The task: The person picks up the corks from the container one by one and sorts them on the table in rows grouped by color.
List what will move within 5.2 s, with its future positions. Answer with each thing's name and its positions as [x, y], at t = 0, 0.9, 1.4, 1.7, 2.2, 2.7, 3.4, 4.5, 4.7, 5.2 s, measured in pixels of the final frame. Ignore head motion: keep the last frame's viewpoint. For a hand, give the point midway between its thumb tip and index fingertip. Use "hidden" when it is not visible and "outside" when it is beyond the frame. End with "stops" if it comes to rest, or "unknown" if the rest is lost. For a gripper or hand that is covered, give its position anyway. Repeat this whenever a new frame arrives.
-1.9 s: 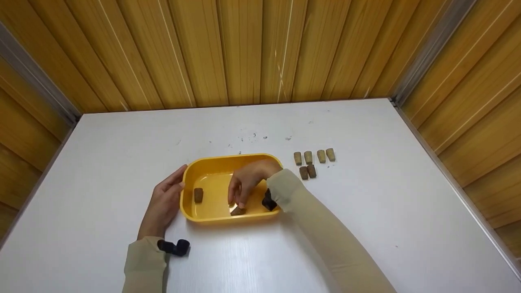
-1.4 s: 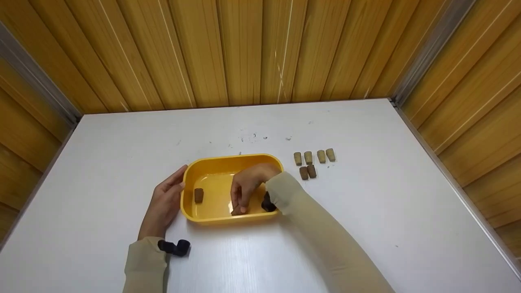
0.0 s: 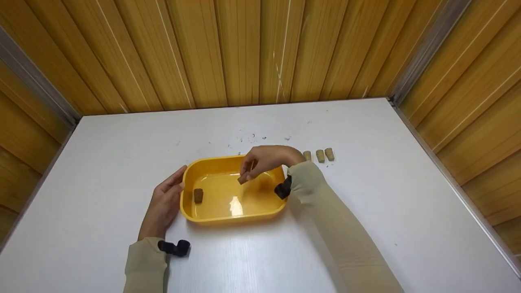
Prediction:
dark brown cork: [243, 179] [272, 156] [294, 159] [304, 160] [315, 165] [323, 166] stops
right hand: [250, 181] [277, 157] [297, 159] [306, 160] [316, 163] [324, 169] stops

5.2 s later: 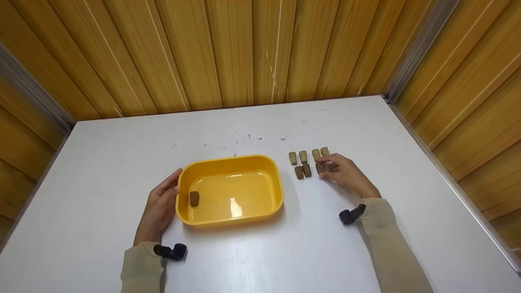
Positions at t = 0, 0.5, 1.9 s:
right hand: [323, 170] [322, 170] [314, 156]

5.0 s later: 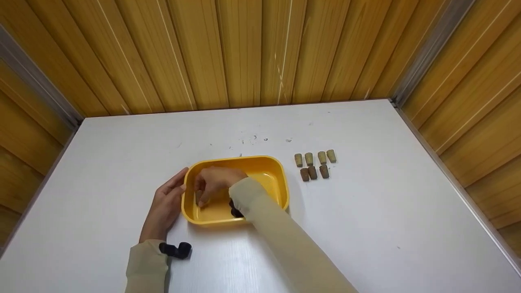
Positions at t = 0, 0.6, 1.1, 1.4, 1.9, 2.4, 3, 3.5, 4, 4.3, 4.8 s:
dark brown cork: [199, 198] [202, 195] [213, 189] [221, 183] [235, 174] [252, 164] [278, 156] [301, 157] [320, 162] [327, 165] [333, 171]
right hand: [203, 204] [209, 203] [220, 194] [227, 188] [239, 178] [258, 168] [283, 160] [307, 161] [325, 165] [332, 168] [339, 173]

